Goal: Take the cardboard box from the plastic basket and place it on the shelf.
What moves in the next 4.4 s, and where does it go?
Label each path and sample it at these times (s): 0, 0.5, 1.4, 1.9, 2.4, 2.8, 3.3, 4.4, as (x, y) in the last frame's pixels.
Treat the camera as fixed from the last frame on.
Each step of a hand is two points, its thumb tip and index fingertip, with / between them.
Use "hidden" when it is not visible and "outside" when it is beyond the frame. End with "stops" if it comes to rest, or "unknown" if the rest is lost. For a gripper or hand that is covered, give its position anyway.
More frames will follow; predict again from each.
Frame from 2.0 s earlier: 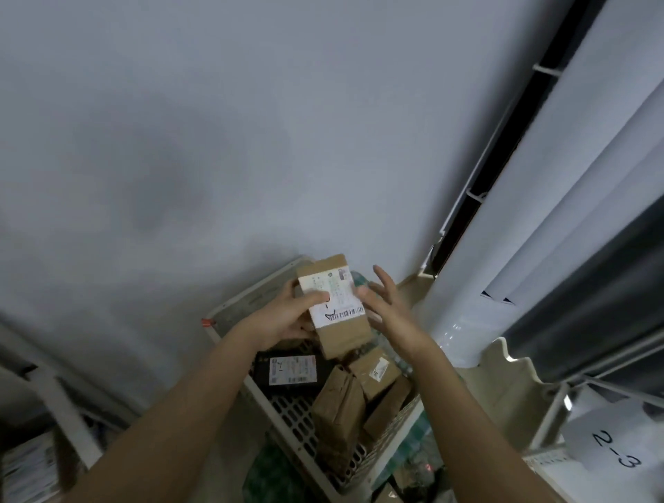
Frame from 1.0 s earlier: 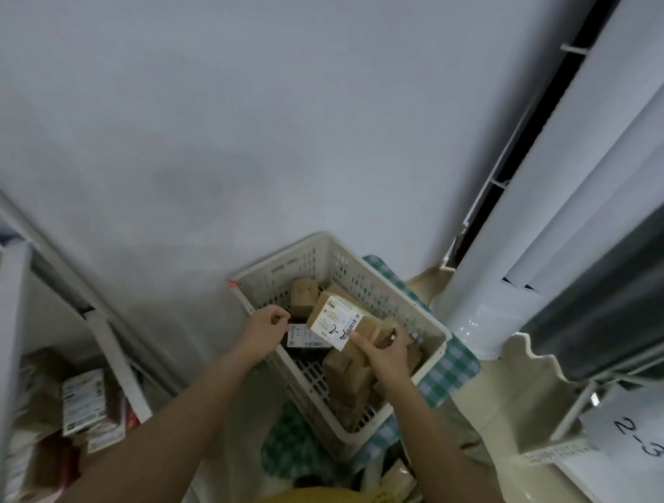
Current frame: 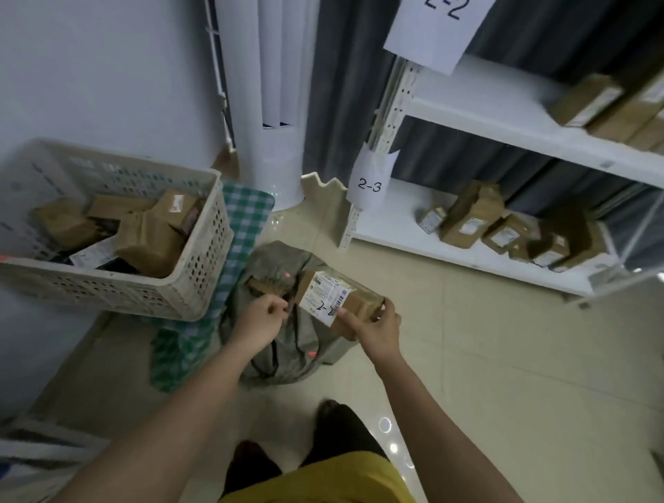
small brown cardboard box: (338, 303) (475, 275) (598, 128) (610, 102) (582, 108) (577, 112) (571, 102) (575, 92)
left hand: (278, 305)/(288, 306) (409, 260)/(416, 261) (549, 111)/(545, 110) (602, 97)/(565, 81) (568, 119)/(540, 99) (560, 132)/(537, 102) (555, 116)/(545, 101) (542, 113)/(535, 105)
right hand: (336, 310)/(369, 299) (470, 282)/(495, 273) (595, 129)/(619, 131) (613, 112)/(608, 103) (598, 125)/(594, 120) (594, 136)/(588, 130) (597, 136)/(591, 132) (581, 130)/(571, 127)

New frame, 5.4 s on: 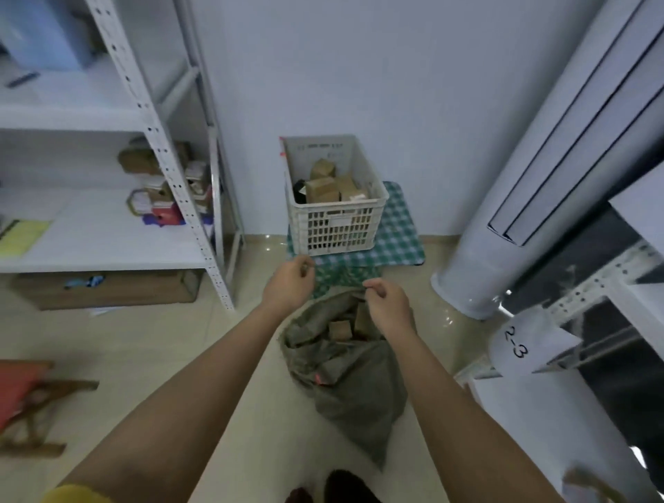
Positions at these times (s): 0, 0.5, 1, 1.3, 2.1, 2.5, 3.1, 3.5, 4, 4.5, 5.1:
black box with white label: (300, 191) (300, 191) (300, 191) (300, 191) (300, 191) (310, 186) (312, 182) (312, 136) (320, 107) (324, 87) (312, 100)
left hand: (313, 268)/(318, 268) (258, 197)/(265, 198) (249, 157)/(255, 158) (265, 143)/(269, 146) (289, 139)/(293, 143) (283, 148)/(286, 150) (282, 151)/(285, 153) (293, 127)/(294, 135) (310, 98)/(304, 114) (308, 94)/(312, 108) (313, 87)/(319, 103)
right hand: (371, 285)/(363, 283) (318, 202)/(312, 199) (297, 167)/(292, 166) (299, 160)/(294, 158) (316, 158)/(316, 161) (306, 193)/(320, 186) (306, 191)/(325, 182) (309, 151)/(331, 140) (321, 122)/(348, 106) (328, 80)/(344, 112) (320, 108)/(331, 108)

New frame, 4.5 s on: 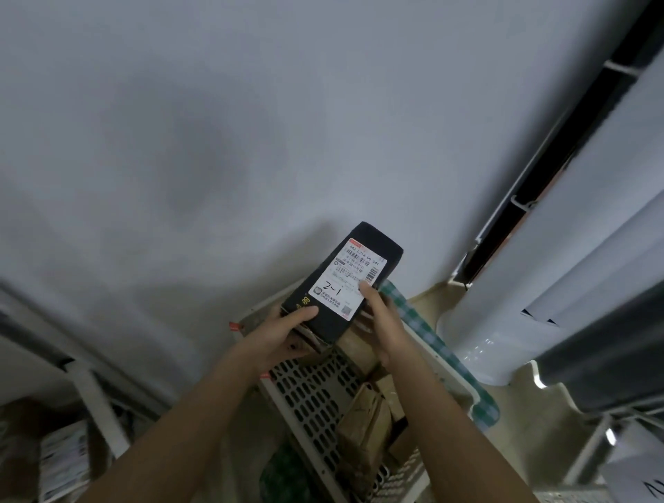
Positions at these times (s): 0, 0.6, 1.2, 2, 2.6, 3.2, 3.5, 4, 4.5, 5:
black box with white label: (343, 283) (345, 336) (318, 423) outside hidden hidden hidden hidden hidden hidden
left hand: (320, 314)/(310, 304) (353, 327)/(336, 308) (335, 417)/(296, 381) outside outside unknown
right hand: (357, 280)/(369, 289) (357, 336)/(361, 307) (374, 425)/(366, 421) outside unknown

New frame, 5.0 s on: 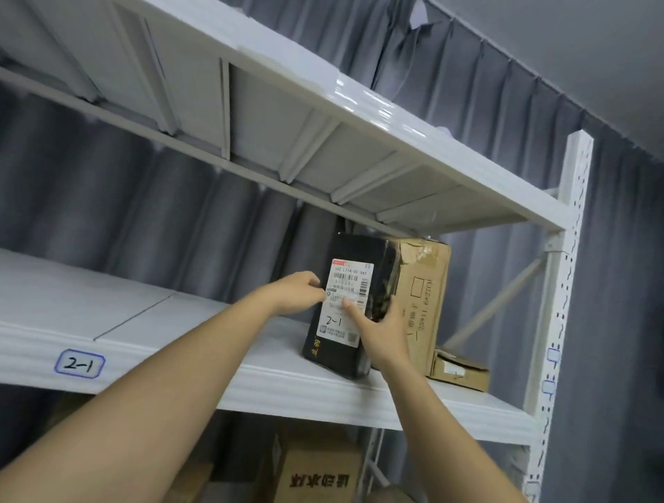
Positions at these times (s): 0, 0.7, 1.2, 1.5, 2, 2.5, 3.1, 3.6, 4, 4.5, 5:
left hand: (326, 295)/(323, 285) (350, 322)/(310, 288) (351, 318)/(321, 302) (339, 325)/(320, 315) (328, 317)/(322, 318) (172, 329)/(160, 328) unknown
right hand: (340, 296)/(366, 291) (389, 309)/(388, 301) (415, 326)/(410, 319) (416, 325)/(411, 316) (382, 341)/(374, 329) (221, 346)/(204, 336) unknown

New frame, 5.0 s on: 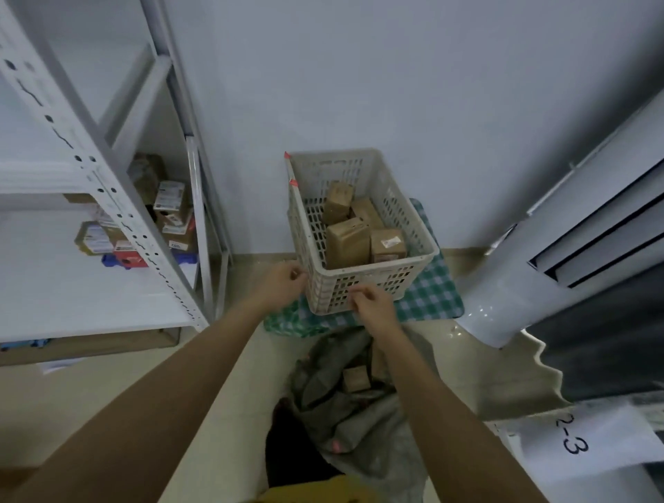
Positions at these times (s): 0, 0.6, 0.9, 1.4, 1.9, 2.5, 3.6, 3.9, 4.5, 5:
brown cardboard box with red-marked label: (388, 244) (388, 244) (388, 244) (388, 244) (381, 244) (391, 201) (375, 148) (374, 154) (376, 152) (375, 168)
left hand: (305, 272)/(309, 278) (320, 208)/(319, 201) (331, 212)/(331, 209) (345, 211)/(344, 210) (341, 213)/(342, 213) (355, 188)/(353, 189) (359, 104)/(353, 163) (361, 116)/(349, 149) (376, 144)/(379, 137) (368, 145)/(367, 151)
right hand: (356, 295)/(346, 294) (360, 241)/(350, 236) (363, 234)/(359, 230) (380, 241)/(389, 222) (382, 251)/(377, 226) (393, 213)/(411, 183) (389, 140)/(409, 140) (385, 159)/(408, 142) (384, 134)/(421, 132) (380, 165)/(401, 171)

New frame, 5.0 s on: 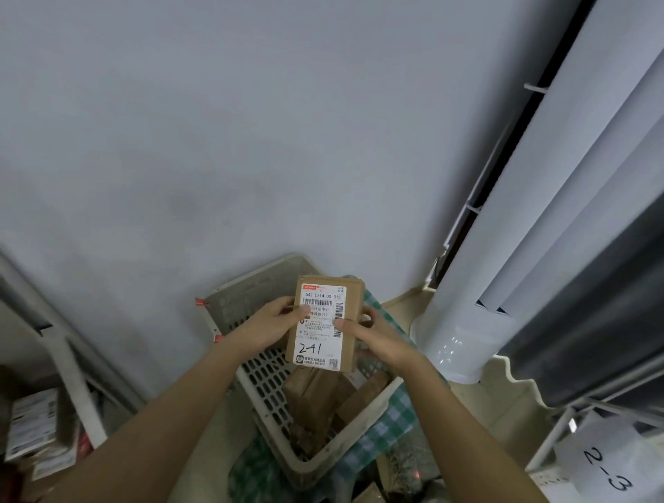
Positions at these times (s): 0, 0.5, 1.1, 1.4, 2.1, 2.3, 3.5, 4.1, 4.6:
brown cardboard box with red-marked label: (326, 323) (359, 386) outside outside hidden hidden hidden hidden hidden
left hand: (311, 308)/(309, 304) (304, 356)/(310, 353) outside outside outside unknown
right hand: (334, 324)/(353, 307) (357, 387)/(390, 382) outside outside unknown

